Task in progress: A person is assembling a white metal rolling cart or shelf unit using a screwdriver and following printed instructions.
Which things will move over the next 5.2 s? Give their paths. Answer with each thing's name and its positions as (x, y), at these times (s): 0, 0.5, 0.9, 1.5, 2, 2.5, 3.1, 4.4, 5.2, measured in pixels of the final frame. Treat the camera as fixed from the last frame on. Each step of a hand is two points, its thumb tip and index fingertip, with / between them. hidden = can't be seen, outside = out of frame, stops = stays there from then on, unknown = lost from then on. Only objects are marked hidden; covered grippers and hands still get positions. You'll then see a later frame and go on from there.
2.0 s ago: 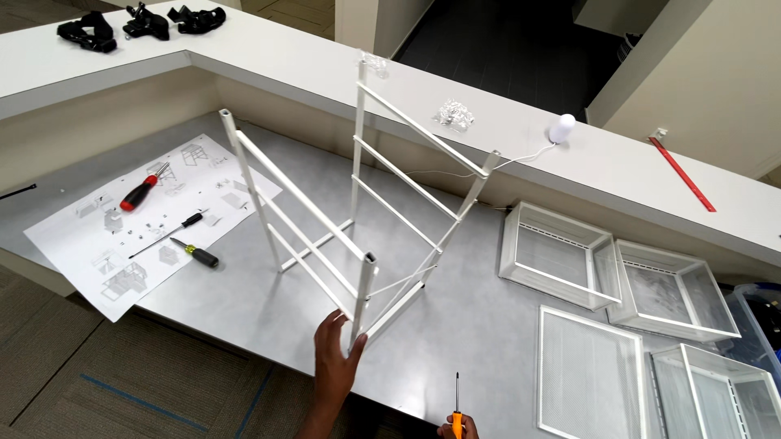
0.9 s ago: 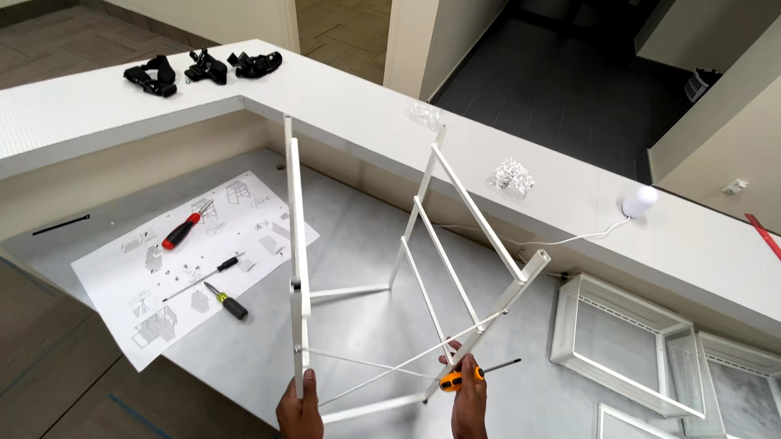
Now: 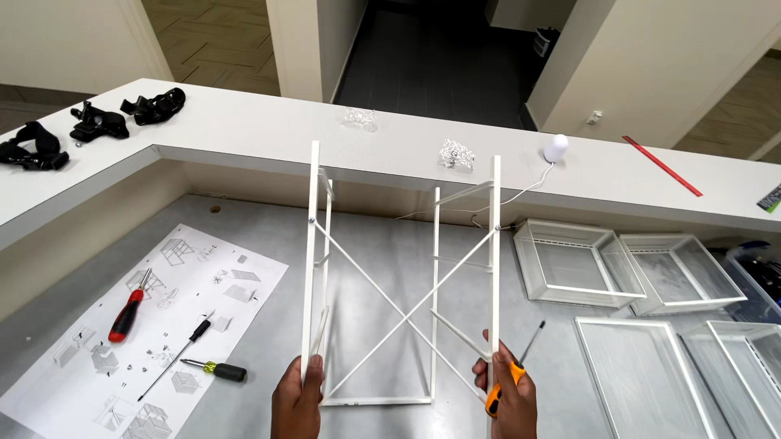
white metal cart frame: (404, 299) (399, 318) (403, 310) (402, 300) (401, 294) (402, 298) (400, 300) (401, 299) (395, 296)
orange-handled screwdriver: (511, 376) (496, 339) (488, 315) (496, 313) (369, 341) (332, 370) (332, 375) (470, 332) (479, 323)
left hand: (315, 356)/(310, 388) (325, 307)/(339, 324) (337, 291)/(345, 303) (324, 311)/(335, 322) (321, 370)/(329, 400) (323, 371)/(336, 391) (320, 371)/(335, 392) (442, 438)/outside (476, 385)/(485, 416)
right hand: (499, 351)/(486, 335) (482, 326)/(482, 313) (478, 299)/(475, 296) (492, 303)/(478, 301) (356, 340)/(362, 357) (335, 375)/(341, 377) (332, 379)/(333, 374) (470, 341)/(466, 320) (463, 318)/(459, 340)

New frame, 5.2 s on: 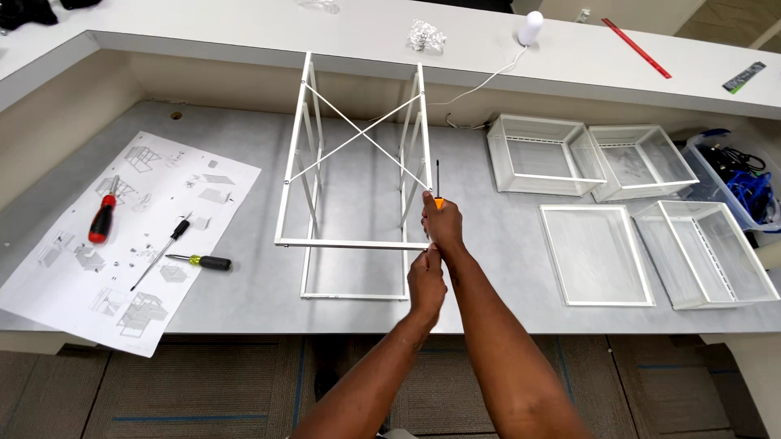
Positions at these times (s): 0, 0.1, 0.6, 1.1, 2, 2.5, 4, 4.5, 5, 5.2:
white metal cart frame: (359, 178) (360, 183) (362, 181) (371, 181) (395, 178) (401, 180) (358, 169) stops
orange-handled screwdriver: (439, 199) (439, 203) (441, 200) (450, 205) (478, 214) (486, 217) (288, 313) stops
black caster wheel: hidden hidden hidden (253, 334) (87, 306) (85, 265) stops
black caster wheel: hidden hidden hidden hidden (94, 305) (109, 262) stops
left hand: (434, 246)/(441, 270) (440, 265)/(446, 285) (376, 320)/(391, 340) (247, 323)/(267, 326) (86, 313)/(104, 305) (80, 297)/(94, 296) (281, 339)/(294, 330) (282, 344)/(294, 334) stops
right hand: (425, 195)/(421, 216) (426, 197)/(422, 217) (428, 191)/(424, 214) (438, 195)/(430, 214) (464, 206)/(469, 223) (473, 209)/(477, 232) (276, 294)/(269, 322) stops

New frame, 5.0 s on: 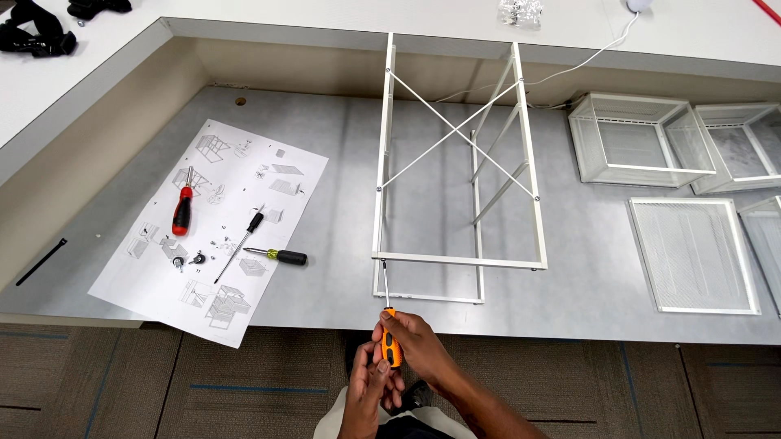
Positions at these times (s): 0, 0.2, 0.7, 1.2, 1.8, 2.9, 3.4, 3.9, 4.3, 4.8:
orange-handled screwdriver: (389, 327) (390, 327) (368, 323) (364, 323) (366, 319) (378, 335) (371, 303) (363, 198) (399, 112) (394, 123)
left hand: (385, 360)/(390, 349) (385, 360)/(391, 347) (376, 352)/(378, 358) (374, 345)/(362, 359) (376, 337)/(363, 341) (377, 350)/(389, 339) (375, 327)/(364, 310) (378, 205)/(367, 191) (400, 117)/(405, 98) (393, 128)/(398, 112)
right hand: (382, 312)/(374, 340) (382, 312)/(374, 340) (362, 306)/(352, 328) (369, 311)/(364, 320) (369, 306)/(360, 316) (370, 333)/(369, 344) (411, 300)/(415, 276) (380, 207)/(385, 169) (386, 144)/(382, 136) (383, 151)/(383, 143)

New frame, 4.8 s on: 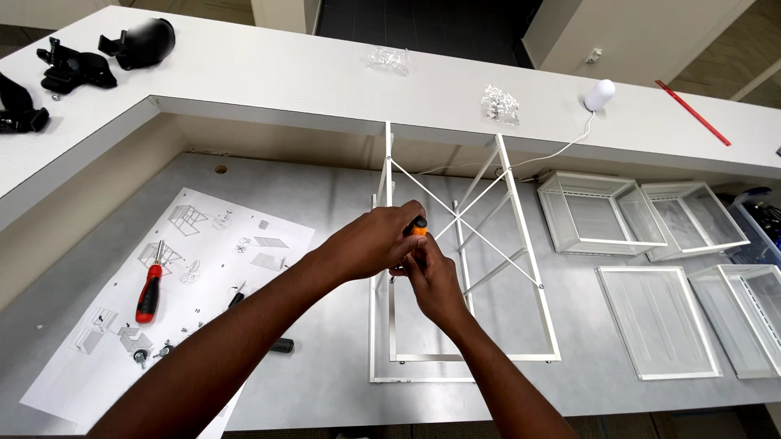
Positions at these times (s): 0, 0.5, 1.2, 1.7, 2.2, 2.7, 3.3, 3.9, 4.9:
orange-handled screwdriver: (416, 230) (412, 262) (411, 263) (409, 261) (410, 257) (411, 242) (452, 212) (550, 128) (533, 140)
left hand: (420, 241)/(421, 221) (399, 270)/(414, 253) (401, 273)/(404, 254) (417, 262)/(401, 245) (397, 267)/(422, 247) (421, 249)/(401, 239) (490, 207)/(459, 185) (553, 147)/(560, 121) (528, 137)/(538, 125)
right hand: (402, 255)/(401, 246) (403, 269)/(395, 264) (401, 274)/(387, 267) (391, 272)/(377, 269) (396, 269)/(386, 265) (396, 270)/(388, 265) (433, 234)/(430, 235) (534, 144)/(536, 128) (529, 146)/(523, 130)

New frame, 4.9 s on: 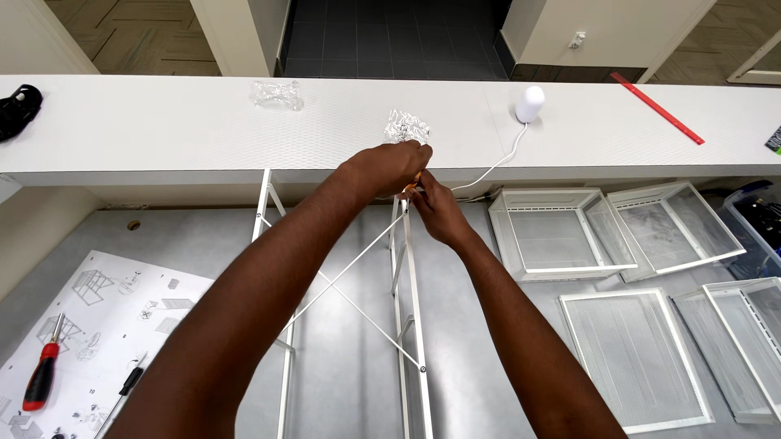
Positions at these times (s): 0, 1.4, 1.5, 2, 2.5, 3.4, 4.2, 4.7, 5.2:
orange-handled screwdriver: (415, 182) (413, 186) (411, 186) (409, 187) (423, 177) (262, 166) (243, 171) (249, 184) (252, 194)
left hand: (405, 180)/(415, 164) (431, 168)/(408, 165) (415, 175)/(417, 151) (428, 164)/(409, 162) (418, 190)/(439, 163) (262, 179)/(274, 158) (239, 182)/(253, 162) (254, 171)/(234, 170) (248, 171)/(226, 169)
right hand: (411, 190)/(406, 169) (406, 193)/(404, 195) (402, 193)/(399, 194) (398, 189)/(395, 190) (416, 189)/(410, 187) (249, 187)/(249, 200) (238, 191)/(242, 199) (239, 196)/(243, 199) (243, 206)/(239, 200)

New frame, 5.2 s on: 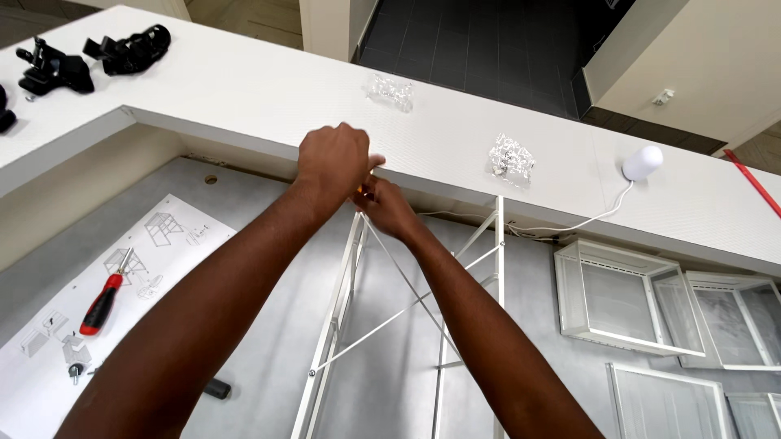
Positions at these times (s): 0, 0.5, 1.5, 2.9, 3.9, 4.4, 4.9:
orange-handled screwdriver: (366, 185) (370, 185) (366, 171) (558, 400) (556, 417) (559, 429) hidden
left hand: (374, 164)/(352, 155) (363, 203)/(384, 166) (366, 182)/(366, 152) (569, 410)/(595, 402) (576, 437)/(586, 435) (531, 419)/(546, 427) (528, 405)/(526, 413)
right hand: (353, 195)/(348, 187) (346, 202)/(339, 208) (351, 191)/(348, 180) (532, 404)/(518, 405) (528, 415)/(518, 398) (523, 420)/outside (517, 418)/outside

